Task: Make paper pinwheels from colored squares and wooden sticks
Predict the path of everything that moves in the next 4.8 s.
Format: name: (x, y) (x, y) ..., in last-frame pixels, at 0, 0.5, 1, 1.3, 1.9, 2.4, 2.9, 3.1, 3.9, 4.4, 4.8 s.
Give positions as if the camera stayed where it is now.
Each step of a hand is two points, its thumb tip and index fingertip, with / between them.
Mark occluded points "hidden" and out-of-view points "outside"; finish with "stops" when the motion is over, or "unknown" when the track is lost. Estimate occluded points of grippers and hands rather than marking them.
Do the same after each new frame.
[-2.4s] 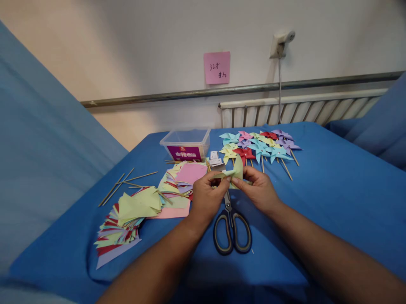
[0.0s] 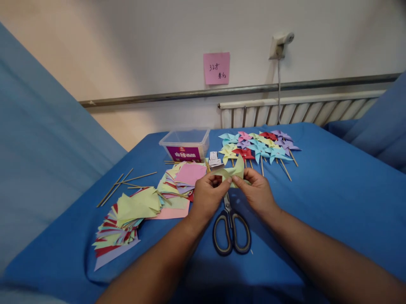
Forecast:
light green paper pinwheel: (232, 174) (232, 173) (231, 175) (232, 175) (239, 173) (234, 174) (224, 171) (224, 172) (194, 160) (193, 160) (196, 159)
wooden stick: hidden hidden hidden hidden hidden hidden hidden hidden hidden (211, 179) (220, 200)
left hand: (233, 180)/(230, 179) (233, 179)/(230, 178) (233, 179)/(229, 179) (233, 180)/(228, 182) (234, 188)/(239, 175) (227, 180)/(234, 176) (227, 174)/(224, 175) (228, 177)/(224, 176) (197, 162)/(191, 162) (195, 163)/(190, 161) (199, 163)/(194, 160)
right hand: (233, 177)/(234, 179) (232, 178)/(233, 178) (232, 179)/(232, 179) (231, 179)/(232, 180) (236, 173)/(235, 172) (241, 169)/(235, 173) (231, 178)/(227, 176) (231, 180)/(224, 177) (212, 192)/(215, 185) (219, 191)/(216, 183) (214, 204)/(210, 198)

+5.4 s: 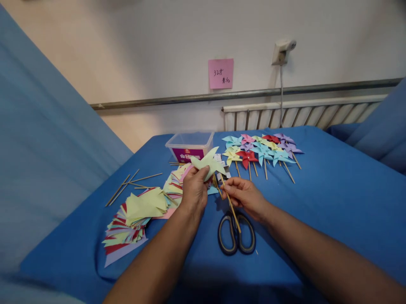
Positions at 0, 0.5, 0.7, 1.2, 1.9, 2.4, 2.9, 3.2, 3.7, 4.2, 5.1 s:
light green paper pinwheel: (209, 163) (223, 166) (224, 166) (224, 166) (224, 166) (225, 167) (225, 167) stops
left hand: (212, 166)/(208, 164) (225, 173)/(221, 172) (227, 174)/(223, 173) (225, 173)/(222, 172) (226, 173)/(223, 172) (227, 173)/(224, 173) (227, 174)/(224, 173) (226, 174)/(223, 175) stops
right hand: (224, 186)/(223, 189) (227, 180)/(226, 185) (226, 180)/(226, 186) (226, 180)/(228, 185) (225, 181)/(229, 186) (224, 184)/(230, 186) (224, 183)/(231, 187) (224, 183)/(231, 186) (228, 180)/(228, 183) stops

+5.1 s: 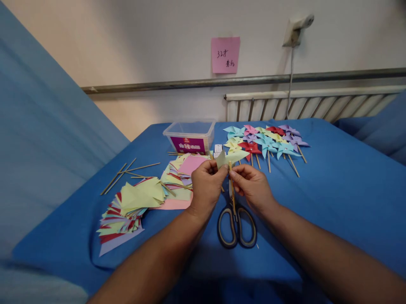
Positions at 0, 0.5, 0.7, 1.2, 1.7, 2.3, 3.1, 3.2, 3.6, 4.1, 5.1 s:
wooden stick: (232, 191) (232, 191) (232, 191) (232, 190) (233, 191) (229, 189) (222, 192) (224, 192) (231, 196) (229, 196) (234, 197)
left hand: (228, 165)/(225, 168) (228, 166)/(225, 167) (228, 165)/(225, 168) (228, 166)/(225, 167) (229, 165)/(225, 166) (231, 164)/(225, 163) (234, 165)/(228, 164) (233, 165)/(228, 164) (234, 166)/(232, 164) (236, 168)/(229, 167) (239, 171)/(232, 166)
right hand: (229, 171)/(231, 175) (228, 171)/(231, 175) (228, 172)/(231, 175) (227, 171)/(232, 176) (227, 168)/(234, 175) (229, 172)/(231, 177) (229, 170)/(231, 179) (230, 169)/(232, 179) (234, 165)/(236, 168) (232, 166)/(232, 165) (233, 166)/(232, 164)

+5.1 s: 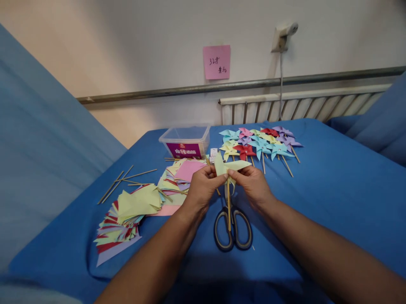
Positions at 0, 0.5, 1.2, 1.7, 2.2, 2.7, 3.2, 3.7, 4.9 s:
light green paper pinwheel: (227, 169) (218, 161) (214, 162) (213, 163) (212, 164) (213, 164) (219, 156) (219, 166) (217, 160)
wooden stick: (229, 201) (224, 193) (225, 177) (225, 178) (225, 180) (225, 179) (228, 173) (228, 189) (225, 181)
left hand: (233, 175)/(227, 170) (222, 168)/(217, 164) (218, 165)/(214, 162) (218, 165)/(212, 162) (217, 164)/(211, 163) (217, 163)/(212, 161) (209, 159)/(212, 159) (219, 164)/(212, 160) (220, 165)/(218, 162)
right hand: (227, 171)/(227, 168) (228, 172)/(234, 168) (224, 179)/(225, 182) (226, 179)/(226, 183) (225, 181)/(225, 184) (225, 179)/(225, 182) (228, 174)/(227, 177) (224, 179)/(222, 180) (224, 180)/(224, 183)

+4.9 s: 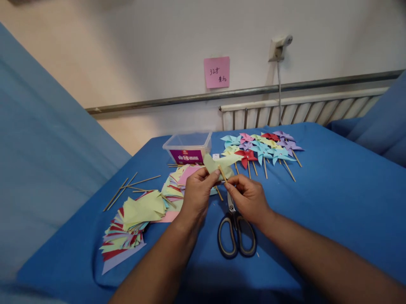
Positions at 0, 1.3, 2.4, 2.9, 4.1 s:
light green paper pinwheel: (219, 165) (210, 168) (225, 168) stops
wooden stick: (228, 186) (238, 208) (228, 197) stops
left hand: (222, 171)/(221, 168) (213, 169)/(213, 171) (226, 176)/(225, 179) stops
right hand: (227, 186)/(227, 189) (227, 191)/(223, 195) (225, 182)/(228, 185) stops

